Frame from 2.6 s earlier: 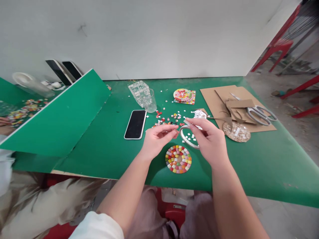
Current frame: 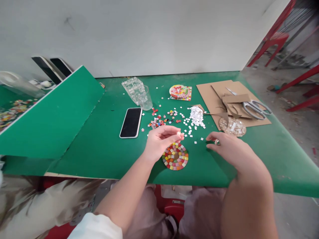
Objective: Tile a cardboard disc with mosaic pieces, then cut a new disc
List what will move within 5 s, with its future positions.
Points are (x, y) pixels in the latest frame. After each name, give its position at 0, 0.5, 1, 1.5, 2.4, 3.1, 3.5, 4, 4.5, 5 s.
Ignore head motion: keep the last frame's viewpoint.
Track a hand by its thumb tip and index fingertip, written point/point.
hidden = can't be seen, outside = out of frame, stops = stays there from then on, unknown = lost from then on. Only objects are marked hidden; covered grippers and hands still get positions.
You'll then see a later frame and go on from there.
small square mosaic tile: (179, 133) (179, 133) (179, 132) (178, 132) (176, 131) (175, 131) (176, 132) (174, 130) (175, 131) (172, 130)
left hand: (181, 136)/(179, 131) (182, 137)/(179, 131) (181, 136)/(179, 130) (178, 136)/(178, 130) (176, 133)/(174, 128) (175, 135)/(173, 130) (175, 134)/(173, 131) (176, 134)/(172, 127) (175, 134)/(173, 129) (173, 131)/(170, 129)
right hand: (211, 144)/(209, 142) (212, 140)/(209, 134) (184, 132)/(180, 133) (182, 133)/(178, 134) (180, 131)/(175, 132) (179, 132)/(176, 135) (179, 132)/(178, 135) (178, 131)/(173, 131) (179, 131)/(176, 134) (182, 127)/(181, 130)

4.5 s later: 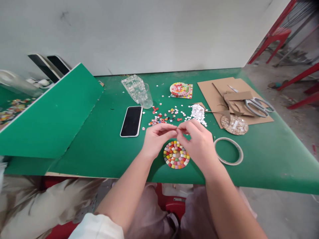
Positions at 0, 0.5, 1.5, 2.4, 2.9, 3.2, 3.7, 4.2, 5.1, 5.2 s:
roll of double-sided tape: (228, 151) (228, 151) (228, 151) (226, 147) (189, 159) (184, 155) (186, 152) (190, 148) (188, 147) (188, 147)
small square mosaic tile: (177, 129) (174, 128) (173, 127) (173, 129) (178, 134) (181, 138) (181, 138) (182, 136) hidden hidden
left hand: (177, 133)/(175, 128) (175, 129)/(172, 127) (174, 128)/(172, 126) (175, 131)/(174, 124) (178, 137)/(178, 131) (180, 140)/(181, 134) (181, 140)/(181, 133) (181, 138)/(182, 135) (179, 139)/(179, 144) (178, 138)/(179, 143)
right hand: (181, 130)/(178, 133) (184, 126)/(183, 128) (249, 133)/(239, 131) (218, 146)/(213, 137) (190, 140)/(187, 136) (187, 138)/(186, 123) (188, 136)/(183, 124) (187, 138)/(179, 128) (184, 138)/(180, 138) (183, 138)/(181, 139)

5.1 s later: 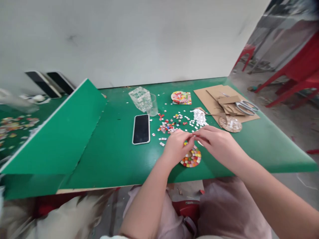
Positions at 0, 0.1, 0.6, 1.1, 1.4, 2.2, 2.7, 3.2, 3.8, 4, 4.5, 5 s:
roll of double-sided tape: (206, 141) (206, 141) hidden hidden hidden (236, 149) stops
small square mosaic tile: hidden hidden hidden hidden hidden (167, 186) (184, 197) (188, 200) (189, 195) (189, 191) (187, 186) (185, 177)
left hand: (193, 138)/(193, 143) (192, 137)/(192, 142) (192, 142)/(194, 145) (156, 153)/(161, 153) (137, 181)/(137, 171) (170, 193)/(165, 177) (185, 199)/(184, 186) (185, 203)/(189, 196) (185, 202)/(192, 193) (185, 200)/(192, 192) (185, 195)/(187, 186) (183, 184)/(187, 176)
right hand: (197, 137)/(193, 138) (196, 137)/(194, 138) (197, 139)/(199, 142) (224, 154)/(220, 150) (230, 157)/(221, 145) (198, 197)/(191, 195) (192, 203)/(185, 205) (194, 203)/(189, 206) (196, 198)/(190, 200) (194, 194)/(191, 199) (191, 189)/(190, 193) (190, 177)/(187, 182)

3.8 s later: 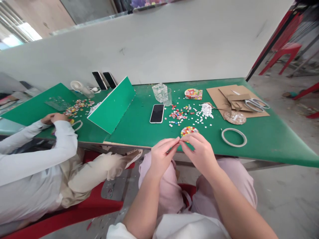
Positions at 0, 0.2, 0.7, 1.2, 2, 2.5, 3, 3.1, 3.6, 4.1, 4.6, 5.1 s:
small square mosaic tile: (179, 140) (180, 139) (180, 139) (181, 135) (190, 123) (189, 123) (189, 131) hidden hidden hidden hidden hidden
left hand: (177, 146)/(181, 138) (178, 145)/(182, 138) (178, 144)/(180, 137) (179, 140)/(181, 134) (191, 124)/(192, 122) (190, 124)/(189, 119) (187, 133)/(192, 131) (187, 135)/(191, 132) (188, 136)/(192, 134) (188, 134)/(189, 134) (189, 134)/(188, 133) (185, 134)/(185, 134)
right hand: (183, 141)/(180, 142) (183, 141)/(181, 143) (182, 141)/(181, 143) (184, 136)/(181, 139) (204, 116)/(200, 115) (191, 124)/(189, 124) (193, 131)/(193, 132) (193, 132)/(193, 134) (192, 134)/(193, 136) (194, 132)/(194, 132) (194, 136)/(193, 136) (192, 139)/(191, 139)

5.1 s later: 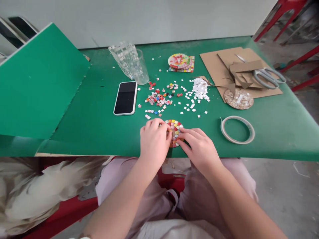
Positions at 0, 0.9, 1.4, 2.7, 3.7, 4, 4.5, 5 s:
left hand: (169, 131)/(169, 132) (165, 130)/(170, 125) (170, 132)/(169, 132) (167, 132)/(171, 130) (164, 134)/(172, 129) (168, 139)/(175, 132) (167, 139)/(176, 131) (171, 140)/(179, 133)
right hand: (180, 139)/(177, 138) (180, 134)/(179, 133) (176, 132)/(176, 135) (175, 132)/(177, 138) (178, 136)/(173, 132) (189, 133)/(183, 126) (187, 136)/(180, 125) (189, 137)/(179, 132)

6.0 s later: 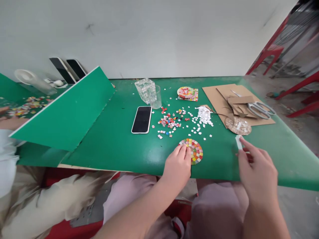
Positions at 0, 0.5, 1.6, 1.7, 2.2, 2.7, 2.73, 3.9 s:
roll of double-sided tape: (243, 145) (219, 114) (213, 118) (213, 118) stops
left hand: (187, 158)/(191, 150) (157, 121)/(160, 119) (166, 131)/(166, 130) (165, 129)/(166, 129) (162, 128)/(167, 127) (161, 132)/(162, 129) (162, 134)/(162, 130) (161, 131)/(161, 132)
right hand: (242, 151)/(240, 138) (229, 113)/(230, 101) (219, 116)/(228, 107) stops

